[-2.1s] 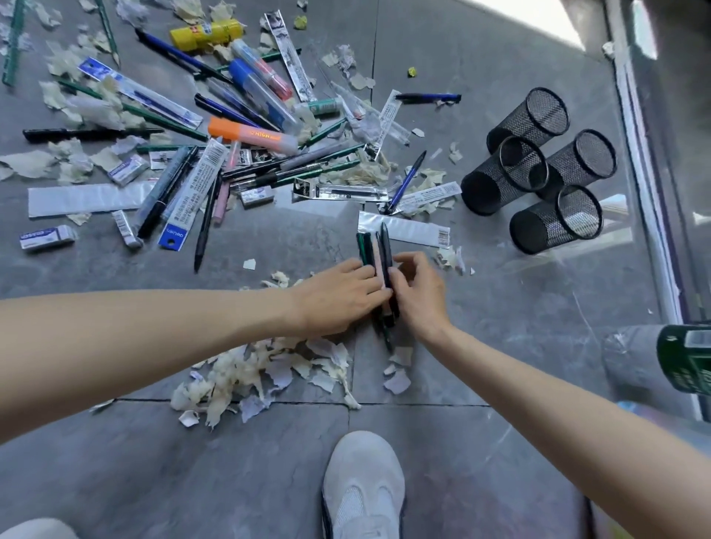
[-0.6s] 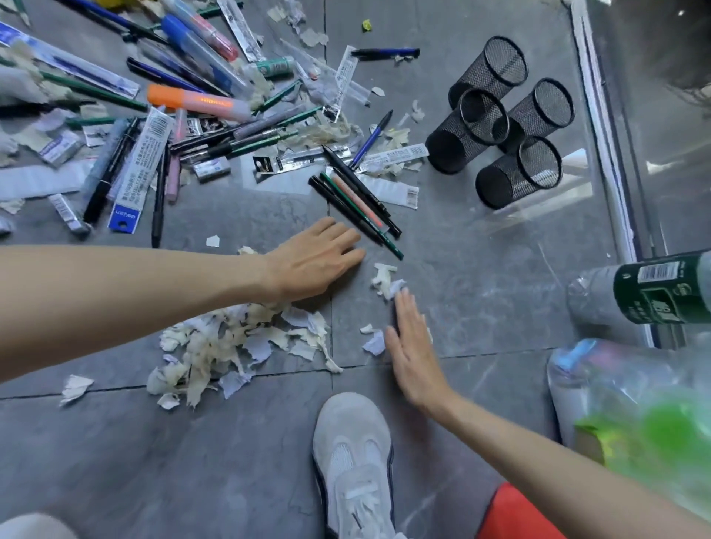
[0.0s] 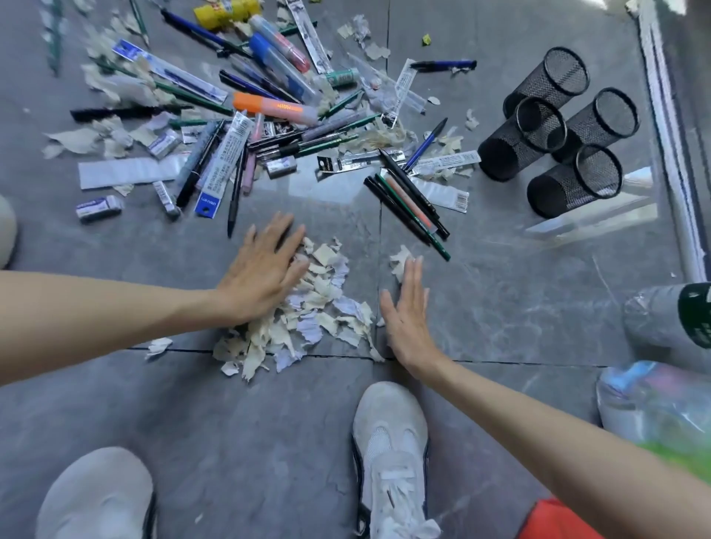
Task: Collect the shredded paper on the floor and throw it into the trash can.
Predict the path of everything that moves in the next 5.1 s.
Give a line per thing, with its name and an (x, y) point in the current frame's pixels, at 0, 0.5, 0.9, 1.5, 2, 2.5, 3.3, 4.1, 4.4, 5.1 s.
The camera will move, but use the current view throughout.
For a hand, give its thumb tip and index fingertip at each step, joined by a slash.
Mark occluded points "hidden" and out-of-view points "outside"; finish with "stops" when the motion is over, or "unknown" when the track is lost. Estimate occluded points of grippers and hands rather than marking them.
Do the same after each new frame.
heap of shredded paper: (298, 311) (305, 314) (299, 309) (289, 306) (307, 282) (318, 260) (336, 233) (113, 97) outside outside
left hand: (308, 261)/(301, 221) (351, 258)/(358, 229) (294, 289)/(310, 235) (175, 387)/(225, 288) (295, 335)/(289, 254) (303, 310)/(290, 233) (324, 219)/(325, 213) (95, 60)/(83, 71) outside outside
right hand: (381, 289)/(407, 255) (377, 271)/(379, 237) (355, 334)/(366, 283) (310, 362)/(297, 287) (312, 293)/(335, 236) (323, 296)/(354, 232) (345, 226)/(336, 215) (103, 62)/(104, 79) outside outside

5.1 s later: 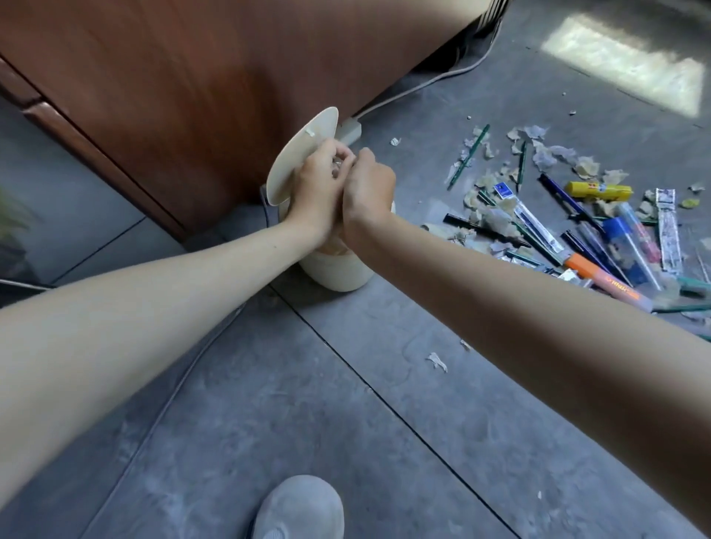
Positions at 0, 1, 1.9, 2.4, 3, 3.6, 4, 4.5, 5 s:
heap of shredded paper: (339, 178) (333, 237) stops
few small paper scraps: hidden (458, 356) (480, 351) (516, 424) (552, 472) (551, 471) (593, 468) (556, 456) (540, 437)
left hand: (347, 157)/(348, 161) (411, 236)/(433, 234) (449, 368)/(460, 337) (502, 443)/(504, 381) outside (487, 477)/(528, 455) (569, 484)/(598, 440) (533, 447)/(546, 457) (531, 379)/(546, 374)
right hand: (354, 160)/(334, 171) (468, 188)/(454, 172) (480, 346)/(476, 342) (561, 419)/(564, 369) (630, 523)/(590, 440) (555, 496)/(559, 422) (601, 465)/(609, 393) (616, 468)/(615, 406) (511, 452)/(521, 411)

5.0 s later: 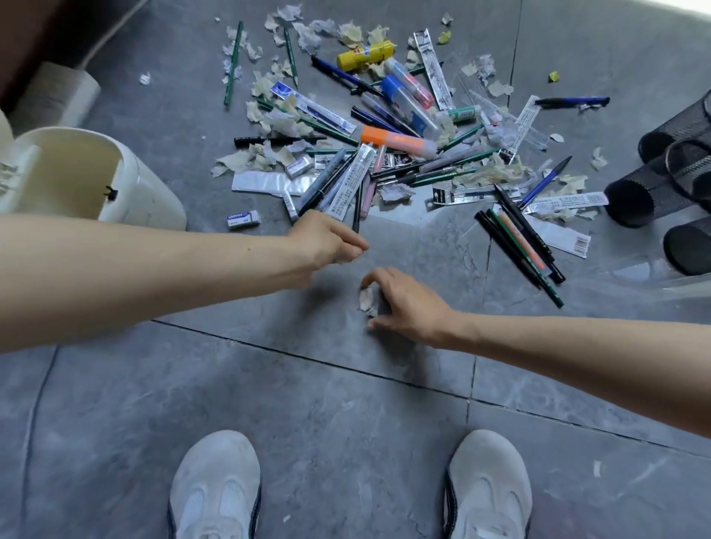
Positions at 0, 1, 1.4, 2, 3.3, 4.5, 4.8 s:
few small paper scraps: (369, 300) (22, 153) hidden hidden hidden hidden hidden
pink pen: (372, 183) (372, 183) (372, 183) (372, 183) (372, 183) (391, 153) (408, 161)
bunch of black pens and blue-tipped refill pack: (344, 187) (344, 187) (344, 187) (344, 187) (354, 190) (317, 212) (318, 207)
left hand: (354, 257)/(364, 247) (35, 164)/(46, 154) (28, 110)/(47, 102) (296, 201)/(295, 190) (372, 220)/(335, 189) (337, 215)/(324, 214) (333, 212)/(333, 212)
right hand: (369, 323)/(366, 287) (83, 183)/(93, 177) (70, 138)/(76, 157) (368, 177)/(351, 154) (417, 233)/(419, 217) (383, 167)/(384, 176) (398, 157)/(395, 171)

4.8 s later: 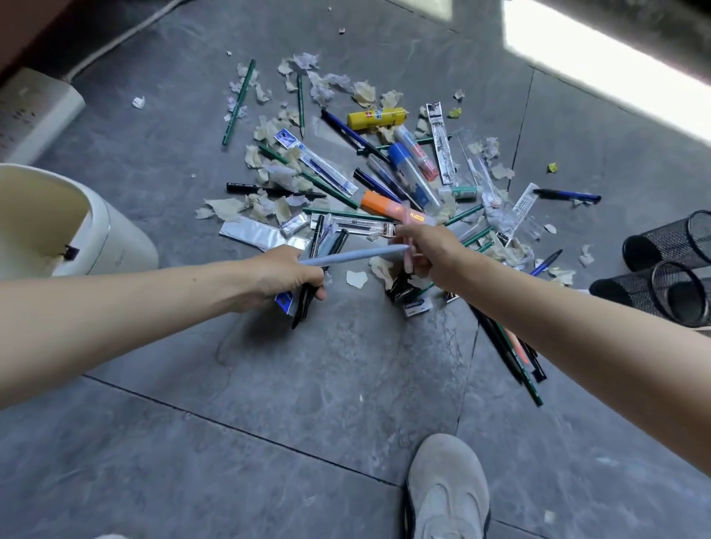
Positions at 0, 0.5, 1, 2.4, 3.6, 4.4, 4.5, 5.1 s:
loose cluster of torn paper: (250, 208) (250, 208) (250, 208) (250, 208) (250, 208) (250, 208) (250, 208) (276, 235)
pink pen: (408, 239) (384, 296) (335, 386) stops
light blue pen: (353, 256) (320, 219) (327, 329) (350, 362) stops
bunch of black pens and blue-tipped refill pack: (308, 275) (317, 271) (278, 354) (269, 349) stops
ruler in clear sleeve with red label: (261, 236) (261, 236) (261, 236) (288, 237) (283, 315) (290, 326) (293, 329) (284, 340)
white eraser in blue sleeve: (276, 275) (276, 275) (276, 275) (276, 275) hidden (274, 271) (280, 292) (282, 302)
left hand: (323, 284)/(322, 280) (326, 274)/(339, 273) (288, 358)/(279, 351) (253, 222)/(271, 222) (280, 302)/(281, 303) (275, 304)/(290, 267) (281, 322)/(298, 292) (294, 269)/(290, 235)
right hand: (398, 231)/(393, 246) (369, 291)/(386, 300) (364, 268)/(388, 247) (342, 288)/(356, 271) (347, 223)/(347, 248) (317, 295)/(307, 246) (316, 295)/(305, 246) (324, 279)/(322, 235)

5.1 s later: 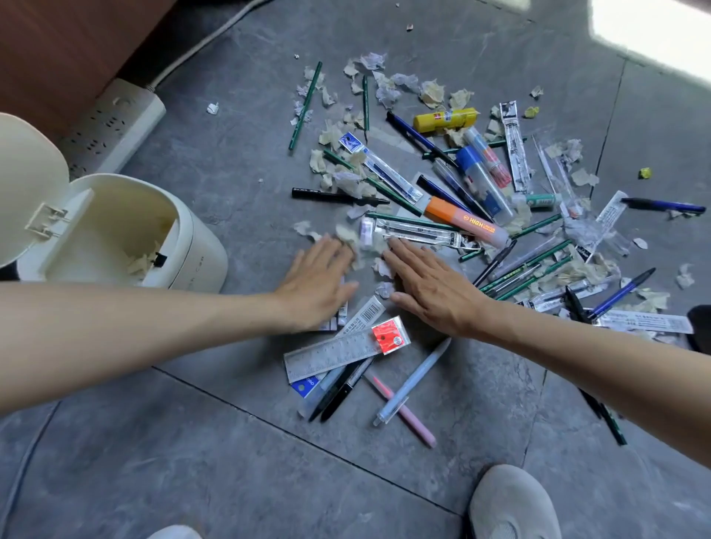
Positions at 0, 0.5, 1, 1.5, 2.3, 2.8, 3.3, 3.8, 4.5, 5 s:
loose cluster of torn paper: (339, 242) (352, 268) (361, 251) (361, 251) (361, 251) (362, 254) (356, 251) stops
white eraser in blue sleeve: (367, 232) (366, 236) (380, 313) (371, 361) stops
slim black pen: (339, 197) (339, 197) (339, 197) (339, 197) (339, 197) (339, 197) (340, 197) (356, 220) (348, 224) (378, 225)
green pencil: (412, 221) (412, 221) (407, 220) (414, 220) (414, 220) (414, 220) (404, 209) (398, 196) (362, 199) (389, 212)
long dark green pencil: (374, 186) (374, 186) (374, 186) (374, 186) (374, 186) (374, 186) (374, 186) (422, 195) hidden hidden
silver pen refill pack: (428, 236) (428, 236) (417, 234) (443, 217) (525, 239) (526, 251) stops
left hand: (356, 278)/(353, 243) (344, 231)/(351, 220) (376, 317)/(368, 301) (406, 309)/(423, 286) (476, 292)/(484, 250) (390, 270)/(388, 224) (367, 209)/(356, 179) (376, 220)/(375, 207) (331, 169)/(333, 148) (360, 202)/(361, 181)
right hand: (389, 291)/(385, 244) (387, 279)/(383, 248) (453, 249)/(434, 217) (481, 240)/(465, 212) (535, 265)/(542, 230) (456, 260)/(445, 242) (431, 236)/(424, 230) (434, 222)/(432, 215) (392, 219)/(393, 219) (404, 236)/(421, 234)

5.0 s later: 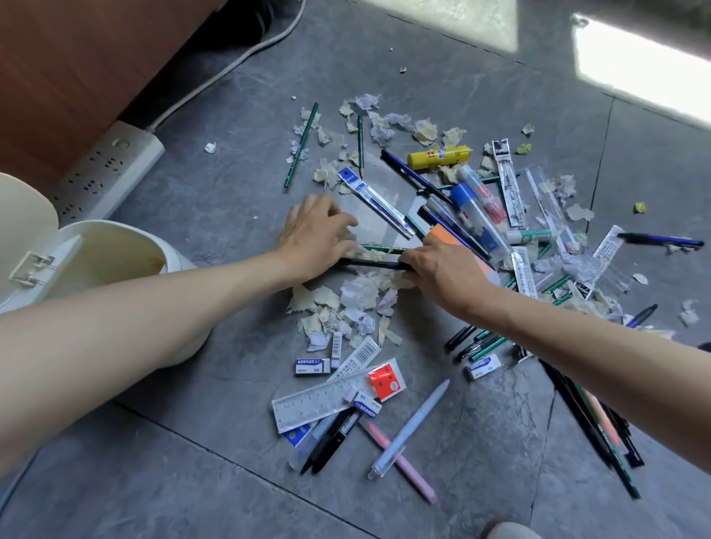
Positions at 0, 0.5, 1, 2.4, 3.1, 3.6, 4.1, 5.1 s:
loose cluster of torn paper: (347, 302) (347, 302) (347, 302) (347, 302) (347, 302) (347, 302) (347, 302) (331, 280)
bunch of black pens and blue-tipped refill pack: (331, 420) (331, 420) (331, 420) (341, 414) (340, 447) stops
ruler in clear sleeve with red label: (339, 396) (339, 396) (339, 396) (348, 399) (346, 436) stops
white eraser in blue sleeve: (312, 367) (312, 367) (312, 367) hidden hidden (316, 396) (313, 406) (313, 406)
white eraser in blue sleeve: (337, 349) (337, 349) (337, 349) (337, 349) (337, 349) (337, 349) (337, 323) (314, 371)
slim black pen: (372, 263) (381, 264) (389, 261) (349, 437) (344, 467) stops
green pencil: (383, 249) (397, 239) (403, 244) (370, 419) (367, 449) stops
left hand: (354, 240)/(355, 219) (359, 230)/(366, 224) (388, 262)/(378, 244) (338, 428)/(336, 409) (312, 400)/(364, 395) (322, 378)/(322, 361) (312, 312)/(324, 312) (321, 292)/(312, 242)
right hand: (399, 273)/(416, 271) (437, 259)/(432, 261) (422, 260)/(432, 258) (398, 356)/(364, 340) (411, 363)/(373, 356) (404, 349)/(372, 333) (396, 337)/(362, 318) (367, 306)/(362, 259)

